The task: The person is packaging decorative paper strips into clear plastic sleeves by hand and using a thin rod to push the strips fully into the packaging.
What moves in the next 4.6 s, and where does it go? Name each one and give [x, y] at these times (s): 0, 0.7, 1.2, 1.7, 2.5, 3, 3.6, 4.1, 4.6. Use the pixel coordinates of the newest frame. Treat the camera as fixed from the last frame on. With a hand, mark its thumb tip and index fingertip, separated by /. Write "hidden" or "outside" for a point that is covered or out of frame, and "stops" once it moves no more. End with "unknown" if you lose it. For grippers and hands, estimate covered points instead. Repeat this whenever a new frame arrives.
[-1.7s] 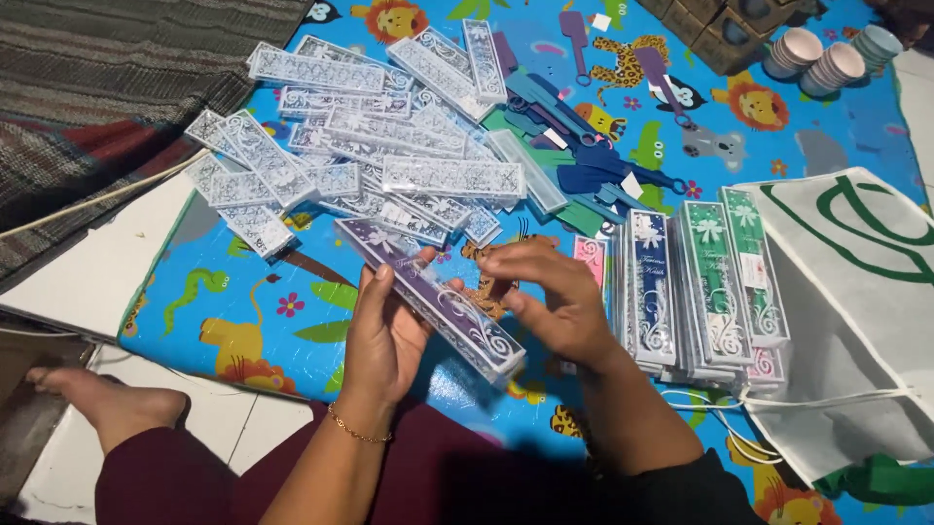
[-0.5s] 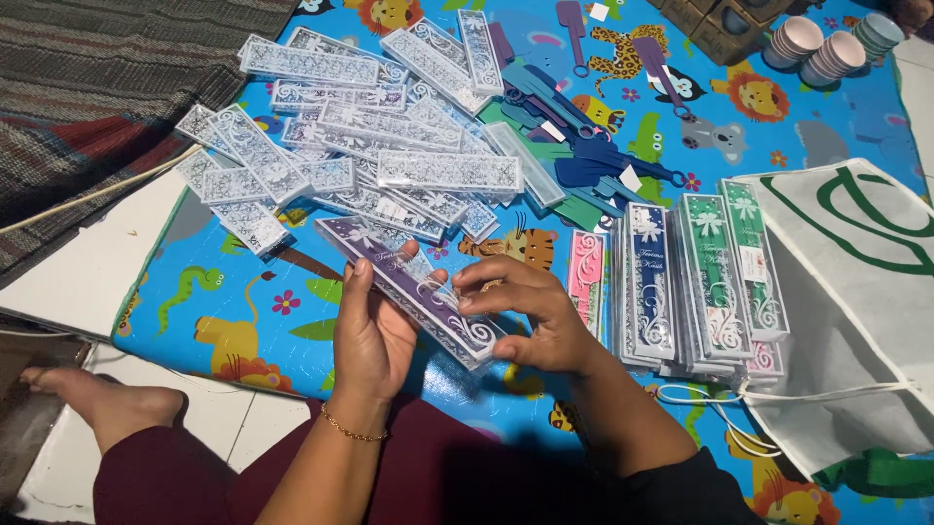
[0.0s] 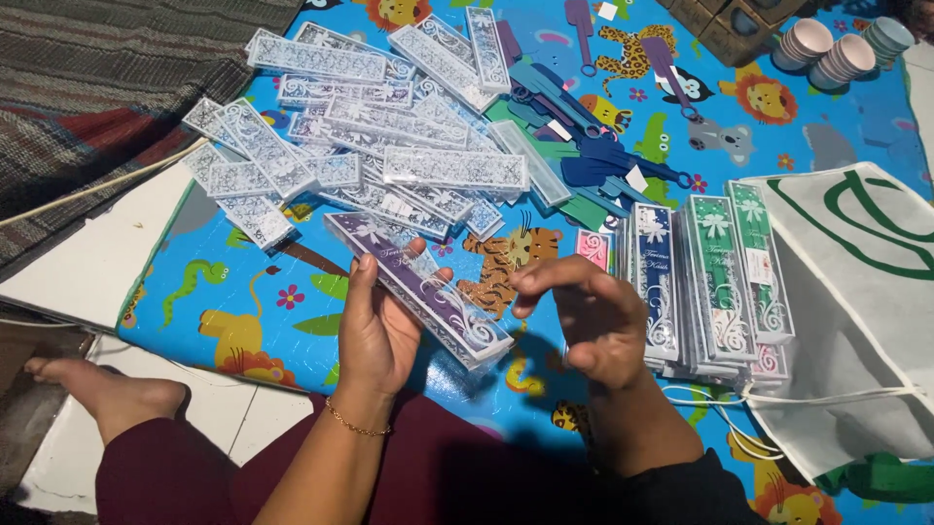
clear patterned box with purple comb: [419, 289] [409, 292] [401, 288] [397, 285] [399, 284] [399, 284] [377, 278] [370, 264] [362, 254]
left hand: [366, 259]/[380, 249] [353, 263]/[369, 250] [343, 261]/[361, 249] [337, 257]/[358, 243] [341, 253]/[364, 239] [338, 255]/[357, 242] [324, 252]/[338, 242] [319, 246]/[327, 233] [347, 249]/[338, 225]
right hand: [574, 356]/[596, 275] [523, 246]/[527, 186] [449, 196]/[433, 146] [472, 252]/[452, 213] [460, 311]/[434, 274] [487, 258]/[468, 232] [460, 318]/[434, 287] [439, 310]/[423, 291] [436, 294]/[425, 278]

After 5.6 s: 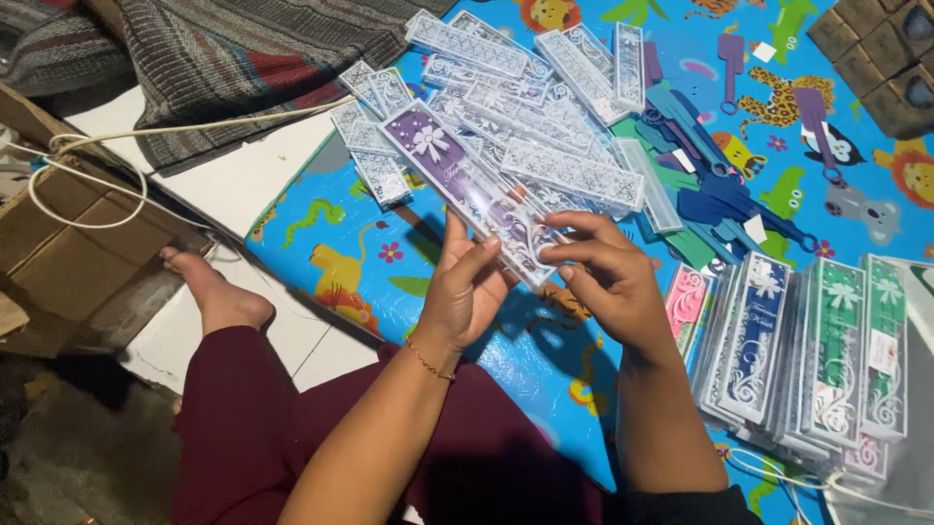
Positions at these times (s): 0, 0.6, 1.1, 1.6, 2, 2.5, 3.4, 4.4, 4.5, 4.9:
clear patterned box with purple comb: [470, 194] [503, 205] [502, 199] [494, 201] [486, 206] [455, 206] [414, 206] [405, 220] stops
small white paper tag: [683, 160] hidden hidden hidden hidden [571, 194] [502, 270] [494, 254] stops
left hand: [498, 238]/[467, 178] [478, 242]/[492, 208] [487, 229]/[493, 194] [499, 230]/[489, 200] [484, 228]/[475, 205] [440, 214]/[441, 197] [422, 218]/[413, 200] [409, 225]/[396, 209] stops
right hand: [558, 266]/[543, 250] [662, 154]/[656, 139] [677, 157]/[680, 142] [695, 150]/[694, 153] [694, 143]/[696, 147] [590, 197]/[605, 154] [534, 284]/[503, 257] [508, 262]/[487, 250] stops

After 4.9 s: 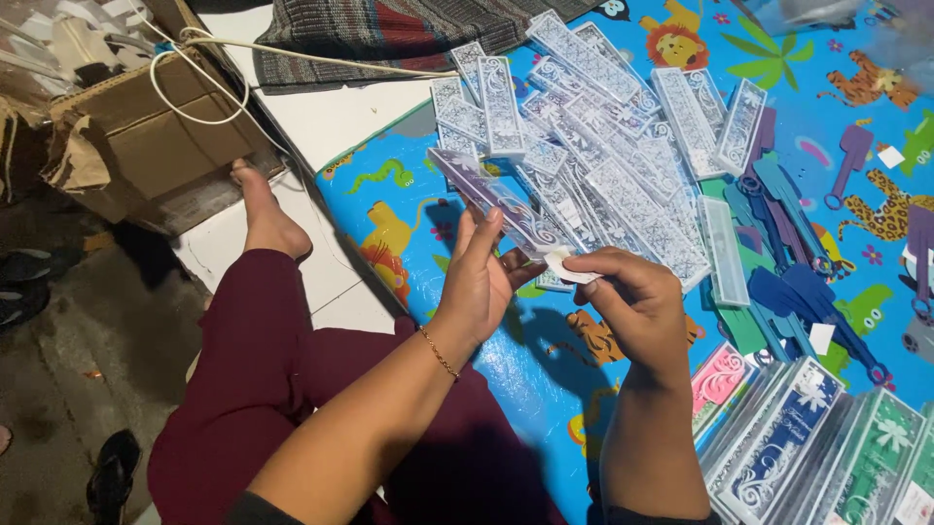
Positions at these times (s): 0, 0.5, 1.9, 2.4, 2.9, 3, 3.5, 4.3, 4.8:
clear patterned box with purple comb: [493, 206] [529, 180] [579, 176] [577, 181] [567, 176] [569, 180] [564, 182] [600, 183] [611, 182]
small white paper tag: [572, 265] [608, 264] [636, 266] [639, 262] [622, 254] [619, 256] [615, 245] [629, 246] [628, 244]
left hand: [497, 211]/[487, 191] [533, 184]/[514, 167] [581, 190]/[562, 173] [582, 185]/[552, 174] [570, 190]/[549, 170] [571, 190]/[549, 172] [578, 187]/[552, 173] [606, 205]/[581, 178] [610, 208]/[571, 173]
right hand: [584, 283]/[567, 265] [623, 278]/[605, 261] [640, 277]/[633, 264] [643, 254]/[641, 259] [639, 261]/[624, 239] [628, 264]/[621, 238] [621, 259]/[624, 254] [633, 272]/[644, 247] [622, 267]/[637, 245]

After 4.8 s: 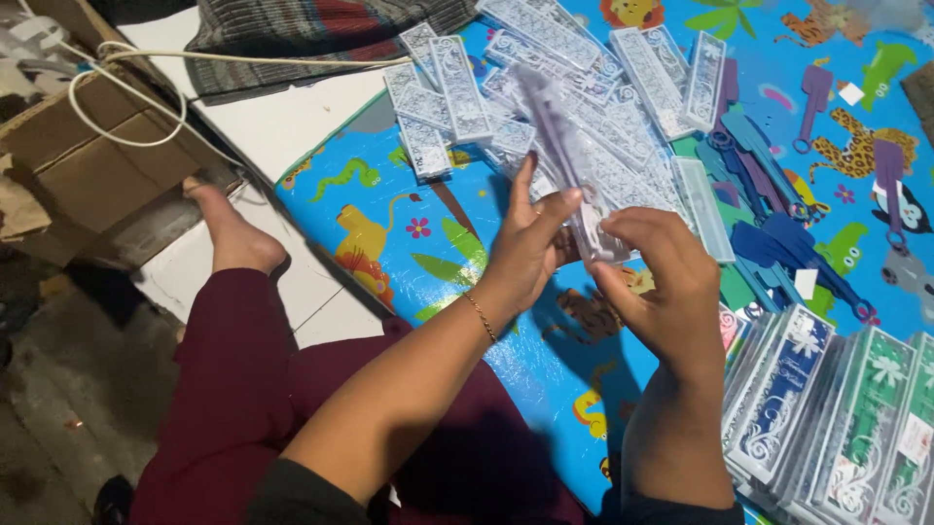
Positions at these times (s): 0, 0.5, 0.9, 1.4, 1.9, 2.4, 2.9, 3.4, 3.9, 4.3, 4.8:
clear patterned box with purple comb: [572, 165] [552, 177] [567, 206] [599, 224] [612, 224] [605, 221] [598, 215] [587, 208] [594, 220] [705, 255] [834, 350]
small white paper tag: [595, 226] [593, 220] [623, 232] [588, 223] [560, 199] [550, 195] [543, 193] [543, 183] [569, 196] [693, 228] [841, 336]
left hand: [574, 191]/[531, 158] [566, 185]/[521, 159] [492, 166]/[474, 137] [509, 189]/[516, 161] [517, 190]/[527, 163] [511, 186]/[518, 156] [510, 184]/[510, 156] [514, 174]/[495, 149] [544, 184]/[510, 146] [566, 203]/[551, 170] [584, 209]/[580, 186]
right hand: [593, 251]/[605, 227] [622, 246]/[613, 229] [677, 270]/[664, 248] [685, 268]/[689, 243] [717, 279]/[707, 241] [692, 273]/[704, 227] [687, 243]/[691, 222] [651, 266]/[648, 254] [610, 315]/[633, 249] [692, 337]/[725, 296] [795, 411]/[810, 378]

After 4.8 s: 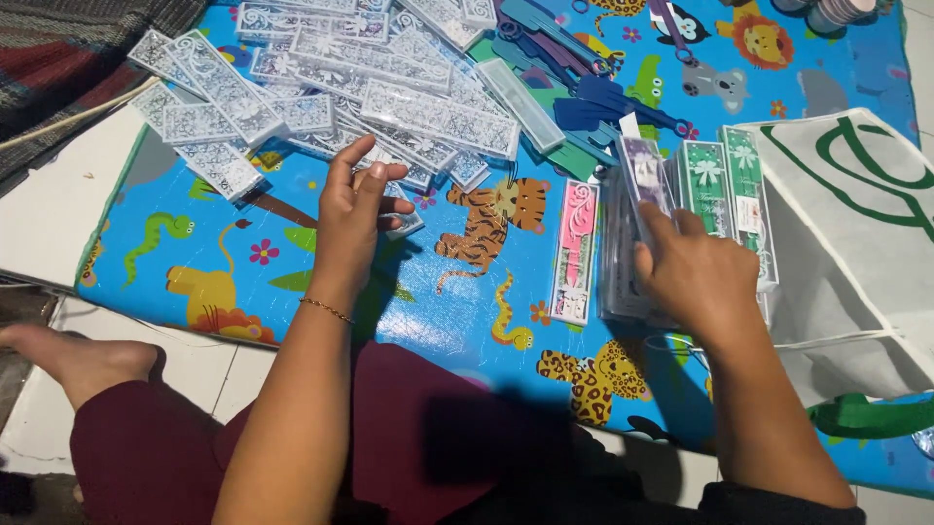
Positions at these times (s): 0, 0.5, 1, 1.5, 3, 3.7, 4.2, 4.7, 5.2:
clear patterned box with purple comb: [647, 187] [652, 225] [643, 239] stops
small white paper tag: [647, 172] [654, 197] [644, 201] stops
empty clear patterned box: [439, 118] [439, 118] [439, 118] [433, 117] [375, 138] [312, 147] [298, 154] [277, 155] [284, 143]
left hand: [376, 164]/[369, 140] [380, 168]/[376, 142] [378, 171]/[368, 144] [374, 171]/[364, 145] [263, 155]/[259, 141] [315, 154]/[272, 164] [320, 159]/[280, 133] [288, 164]/[271, 143] [280, 162]/[280, 141]
right hand: [645, 251]/[646, 216] [640, 268]/[655, 235] [474, 171]/[467, 129] [486, 169]/[477, 122] [483, 137]/[476, 127] [418, 163]/[432, 161] [395, 179]/[386, 183] [388, 205]/[377, 177] [524, 121]/[518, 106]

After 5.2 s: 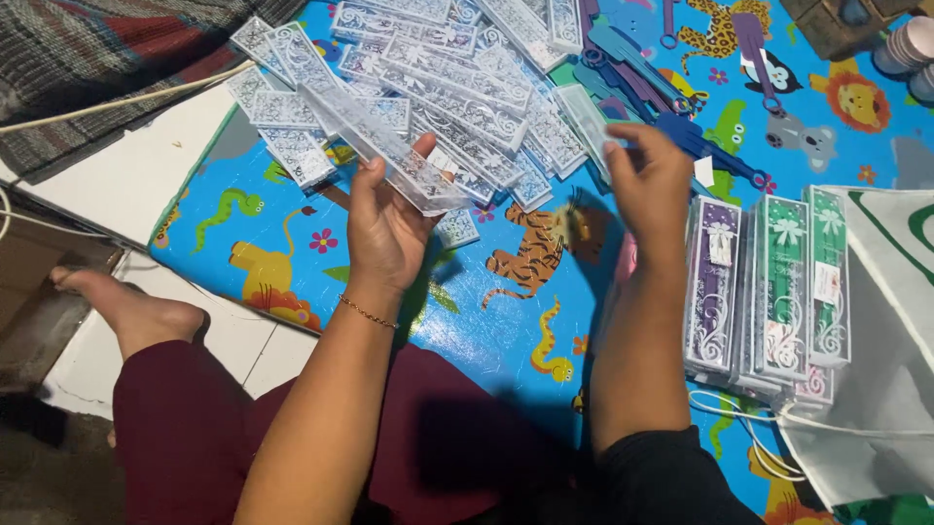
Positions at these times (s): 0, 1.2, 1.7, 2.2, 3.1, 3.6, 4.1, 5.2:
empty clear patterned box: [382, 143] [401, 149] [406, 154] [416, 146] [391, 160] [383, 163] [352, 147] [350, 112]
green comb with ring handle: [591, 157] [603, 138] [560, 115] [459, 169] [621, 220] [618, 214] [601, 235] [516, 270]
left hand: [375, 161]/[377, 140] [396, 161]/[391, 134] [387, 163]/[413, 140] [396, 168]/[427, 145] [375, 170]/[386, 146] [374, 166]/[373, 142] [374, 165]/[320, 131] [350, 153]/[311, 137]
right hand: [610, 155]/[607, 139] [647, 172]/[647, 169] [603, 155]/[608, 142] [487, 214]/[477, 179] [603, 226]/[646, 208] [606, 224]/[644, 202] [563, 234]/[595, 223] [584, 346]/[521, 274]

